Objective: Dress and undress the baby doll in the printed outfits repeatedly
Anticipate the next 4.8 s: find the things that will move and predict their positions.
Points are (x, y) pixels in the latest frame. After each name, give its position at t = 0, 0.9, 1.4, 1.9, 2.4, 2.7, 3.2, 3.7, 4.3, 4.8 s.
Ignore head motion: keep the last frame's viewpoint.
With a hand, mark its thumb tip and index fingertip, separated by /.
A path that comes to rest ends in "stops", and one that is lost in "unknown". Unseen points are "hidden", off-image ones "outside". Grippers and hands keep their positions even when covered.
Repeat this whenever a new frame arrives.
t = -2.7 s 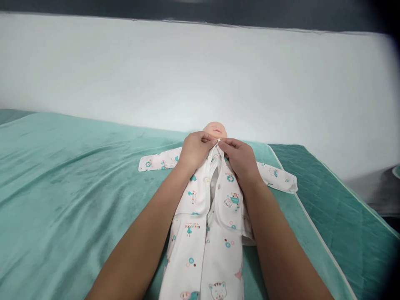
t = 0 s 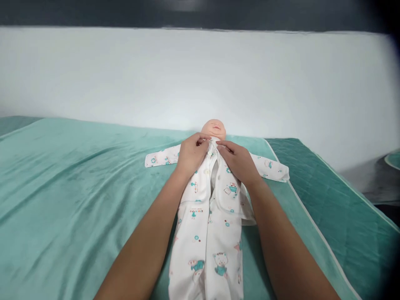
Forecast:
left hand: (207, 142)/(212, 140) (211, 151)/(211, 153) (214, 153)/(214, 155) (213, 154)/(214, 157) (217, 156)/(213, 160) (219, 158)/(214, 159) (215, 158)/(211, 153) (212, 157)/(212, 156) (211, 158)/(210, 159) (213, 176)/(207, 178)
right hand: (220, 146)/(216, 144) (219, 159)/(221, 164) (220, 155)/(220, 156) (217, 159)/(216, 156) (212, 164)/(216, 157) (213, 164)/(216, 158) (210, 167)/(211, 156) (211, 169)/(214, 154) (213, 171)/(216, 162) (219, 172)/(233, 187)

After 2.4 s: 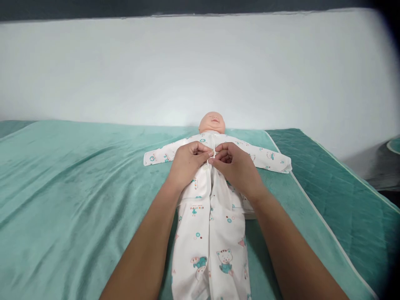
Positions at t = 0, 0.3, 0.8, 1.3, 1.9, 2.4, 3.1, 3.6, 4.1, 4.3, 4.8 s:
left hand: (216, 151)/(212, 155) (219, 153)/(213, 154) (214, 153)/(209, 148) (211, 152)/(211, 151) (210, 153)/(209, 154) (213, 172)/(207, 174) (217, 168)/(211, 170) (218, 170)/(210, 172) (212, 175)/(211, 173) (210, 175)/(213, 176) (207, 174)/(212, 173)
right hand: (212, 159)/(215, 153) (212, 159)/(215, 153) (210, 163)/(210, 151) (210, 164)/(213, 149) (213, 167)/(216, 157) (219, 168)/(234, 182) (216, 163)/(222, 184) (223, 154)/(221, 171) (223, 155)/(221, 172) (223, 155)/(220, 173) (221, 157)/(221, 175)

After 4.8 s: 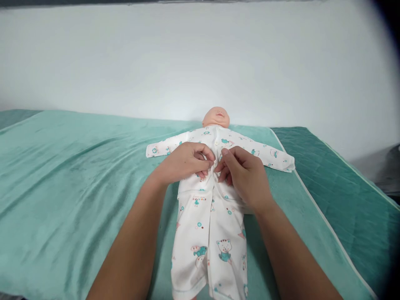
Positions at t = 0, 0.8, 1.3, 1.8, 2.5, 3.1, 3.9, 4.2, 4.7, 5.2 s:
left hand: (209, 166)/(214, 166) (215, 167)/(215, 165) (218, 164)/(213, 166) (217, 167)/(211, 168) (213, 168)/(215, 168) (208, 169)/(212, 160) (208, 171)/(212, 165) (198, 143)/(196, 151) (169, 153)/(172, 143) (156, 154)/(155, 143)
right hand: (224, 149)/(222, 168) (223, 155)/(222, 166) (222, 164)/(219, 163) (220, 172)/(217, 164) (219, 171)/(218, 164) (221, 171)/(218, 164) (221, 166)/(219, 164) (229, 153)/(226, 143) (250, 161)/(254, 147) (274, 169)/(284, 160)

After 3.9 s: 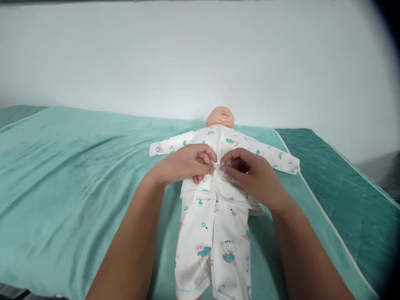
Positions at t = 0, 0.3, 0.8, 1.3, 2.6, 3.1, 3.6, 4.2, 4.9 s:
left hand: (213, 171)/(217, 165) (203, 142)/(200, 151) (173, 152)/(175, 142) (159, 153)/(158, 141) (160, 177)/(164, 170) (160, 176)/(163, 170) (160, 172)/(162, 169) stops
right hand: (225, 167)/(223, 164) (234, 154)/(231, 143) (255, 161)/(258, 148) (279, 171)/(288, 161) unknown

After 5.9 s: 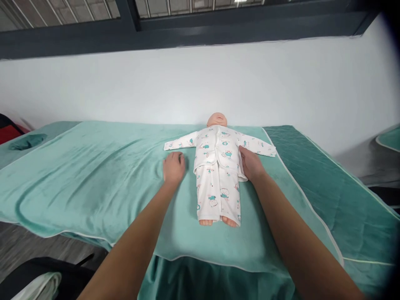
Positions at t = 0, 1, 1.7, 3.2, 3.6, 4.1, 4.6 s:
left hand: (182, 156)/(183, 155) (201, 148)/(200, 143) (198, 148)/(197, 144) (198, 160)/(200, 163) (204, 158)/(209, 156) (214, 166)/(220, 159) (198, 148)/(205, 149)

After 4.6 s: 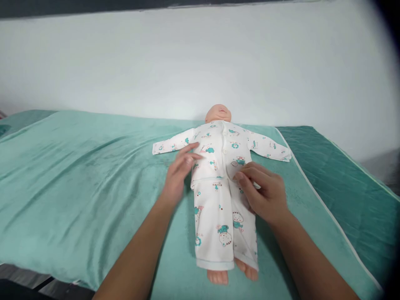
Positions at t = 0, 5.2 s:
right hand: (238, 175)/(237, 184) (348, 244)/(374, 223)

